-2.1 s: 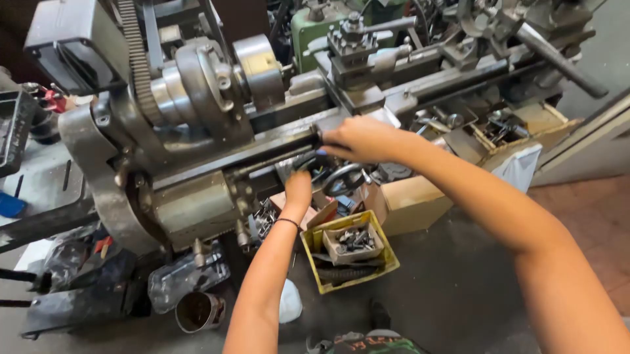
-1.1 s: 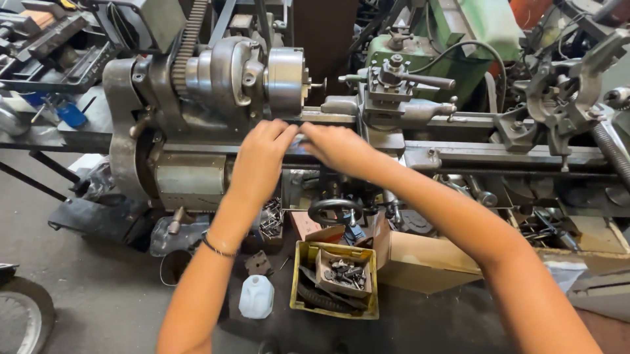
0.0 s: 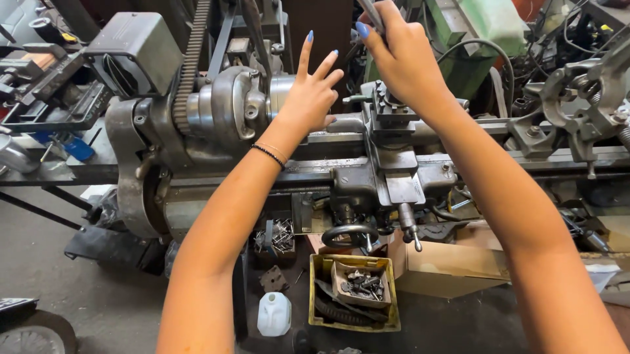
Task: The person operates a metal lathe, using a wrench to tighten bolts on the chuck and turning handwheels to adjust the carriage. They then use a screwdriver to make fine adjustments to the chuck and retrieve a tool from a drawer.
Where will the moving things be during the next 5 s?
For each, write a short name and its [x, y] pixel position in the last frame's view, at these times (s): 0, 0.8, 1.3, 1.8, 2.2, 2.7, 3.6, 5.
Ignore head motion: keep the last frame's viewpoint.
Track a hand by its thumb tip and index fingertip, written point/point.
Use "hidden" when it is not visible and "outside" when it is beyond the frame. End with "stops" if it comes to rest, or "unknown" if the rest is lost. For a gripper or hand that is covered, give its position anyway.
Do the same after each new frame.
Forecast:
T-handle chuck key: [371, 14] [359, 12] [352, 12] [281, 43] [294, 19] [307, 23] [289, 18] [269, 56]
round steel lathe chuck: [283, 96] [282, 97] [284, 100] [286, 106] [286, 106] [287, 108] [286, 105] [286, 110]
left hand: [334, 122]/[327, 101] [326, 121]/[325, 106] [333, 120]/[329, 84] [255, 71]/[262, 62] [295, 72]/[298, 73] [294, 75]/[297, 69] [300, 89]/[292, 70] [306, 109]/[256, 80]
right hand: [362, 28]/[364, 22] [349, 24]/[348, 9] [343, 19]/[356, 12] [286, 51]/[291, 44] [297, 27]/[314, 22] [311, 30]/[323, 29] [291, 25]/[308, 26] [270, 68]/[280, 63]

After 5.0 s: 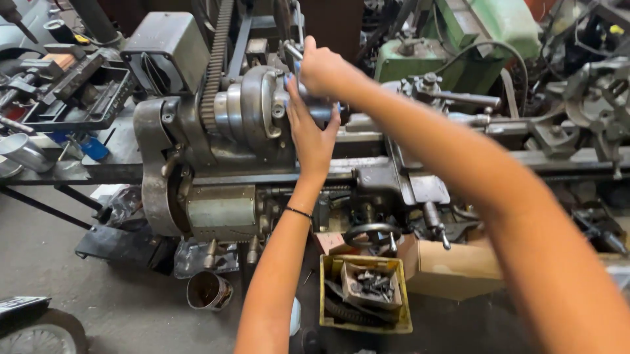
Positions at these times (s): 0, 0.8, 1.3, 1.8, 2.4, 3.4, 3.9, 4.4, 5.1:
T-handle chuck key: [298, 55] [312, 71] [303, 91] [297, 90] hidden [311, 56] [302, 48] hidden hidden
left hand: [335, 108]/[288, 79] [336, 108]/[281, 82] [332, 107]/[280, 82] [335, 107]/[285, 82] [309, 64]/[298, 39] [321, 53]/[307, 71] [295, 36]/[296, 57] [293, 44]/[275, 22] [297, 38]/[276, 20]
right hand: [299, 67]/[309, 62] [305, 94]/[310, 76] [291, 78]/[310, 82] [293, 70]/[306, 77] [295, 67]/[303, 66] [315, 63]/[330, 63] [310, 70]/[322, 63] [307, 65]/[311, 64] [304, 65]/[307, 64]

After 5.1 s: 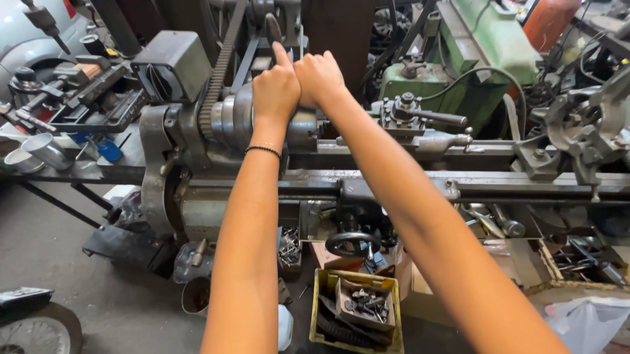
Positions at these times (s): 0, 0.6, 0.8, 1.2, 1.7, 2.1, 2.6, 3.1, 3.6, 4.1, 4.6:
T-handle chuck key: hidden [304, 24] [304, 113] [303, 216] [304, 223] hidden hidden hidden hidden hidden hidden
black power switch lever: [157, 83] [157, 83] [157, 83] [157, 83] [157, 83] [157, 83] [146, 71] [182, 67] [169, 70] [163, 72] [151, 73]
left hand: [291, 58]/[273, 42] [298, 24]/[290, 27] [308, 119]/[298, 108] [301, 214]/[302, 210] [296, 224]/[308, 219] [288, 222]/[294, 205] [90, 75]/[97, 60] [157, 45]/[155, 64] [147, 51]/[150, 65] [138, 61]/[151, 82] [221, 162]/[218, 162]
right hand: [297, 82]/[300, 81] [303, 48]/[319, 47] [308, 139]/[335, 122] [308, 222]/[318, 211] [313, 226]/[314, 227] [321, 216]/[324, 216] [165, 116]/[177, 110] [170, 80]/[171, 82] [168, 78]/[171, 76] [154, 80]/[158, 84] [244, 139]/[254, 134]

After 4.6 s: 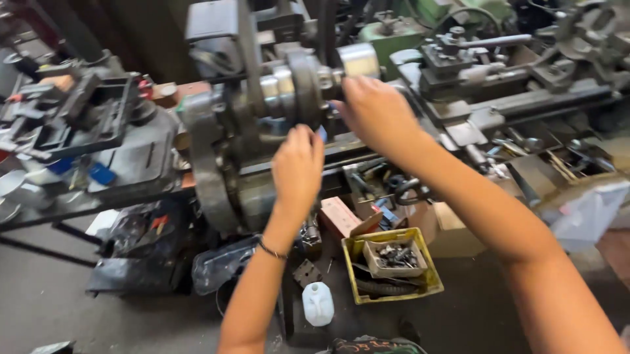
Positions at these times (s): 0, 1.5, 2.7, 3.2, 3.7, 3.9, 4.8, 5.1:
spoked carriage handwheel: [411, 187] [412, 190] [387, 195] [399, 191] [394, 194] stops
cross-slide crank handle: [487, 167] [484, 166] [482, 166] [476, 165] [469, 167] [467, 166] [468, 169] [461, 171]
lathe carriage with tool post: [453, 110] [441, 111] [418, 116] [432, 112] [427, 114] [418, 116] [425, 113] [426, 112]
left hand: [319, 136]/[311, 138] [388, 192]/[394, 187] [404, 205]/[408, 211] [425, 184]/[426, 196] [381, 203]/[387, 209] [375, 212]/[379, 218] [382, 211]/[379, 214] [382, 211]/[379, 214]
right hand: [340, 107]/[352, 99] [479, 167]/[493, 176] [478, 169]/[486, 182] [473, 170]/[481, 183] [474, 169]/[481, 182] [472, 169]/[479, 182] [460, 179]/[471, 186] [459, 185]/[466, 188]

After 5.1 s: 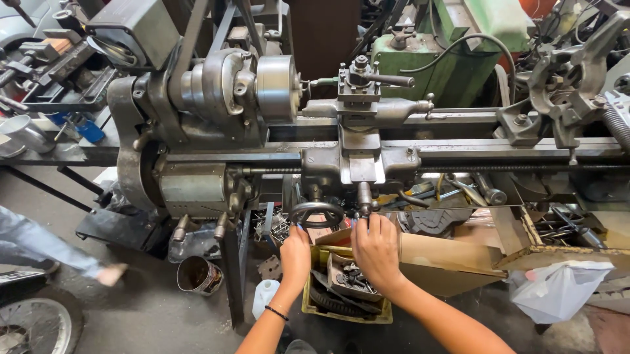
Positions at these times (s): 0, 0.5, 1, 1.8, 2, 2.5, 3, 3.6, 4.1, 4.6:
right hand: [356, 225]/[364, 229] [359, 227]/[366, 227] [361, 228]/[366, 230] [365, 233]/[368, 225] [365, 233]/[370, 223] [363, 223]/[376, 212] [365, 224]/[369, 209] [368, 226]/[368, 211] stops

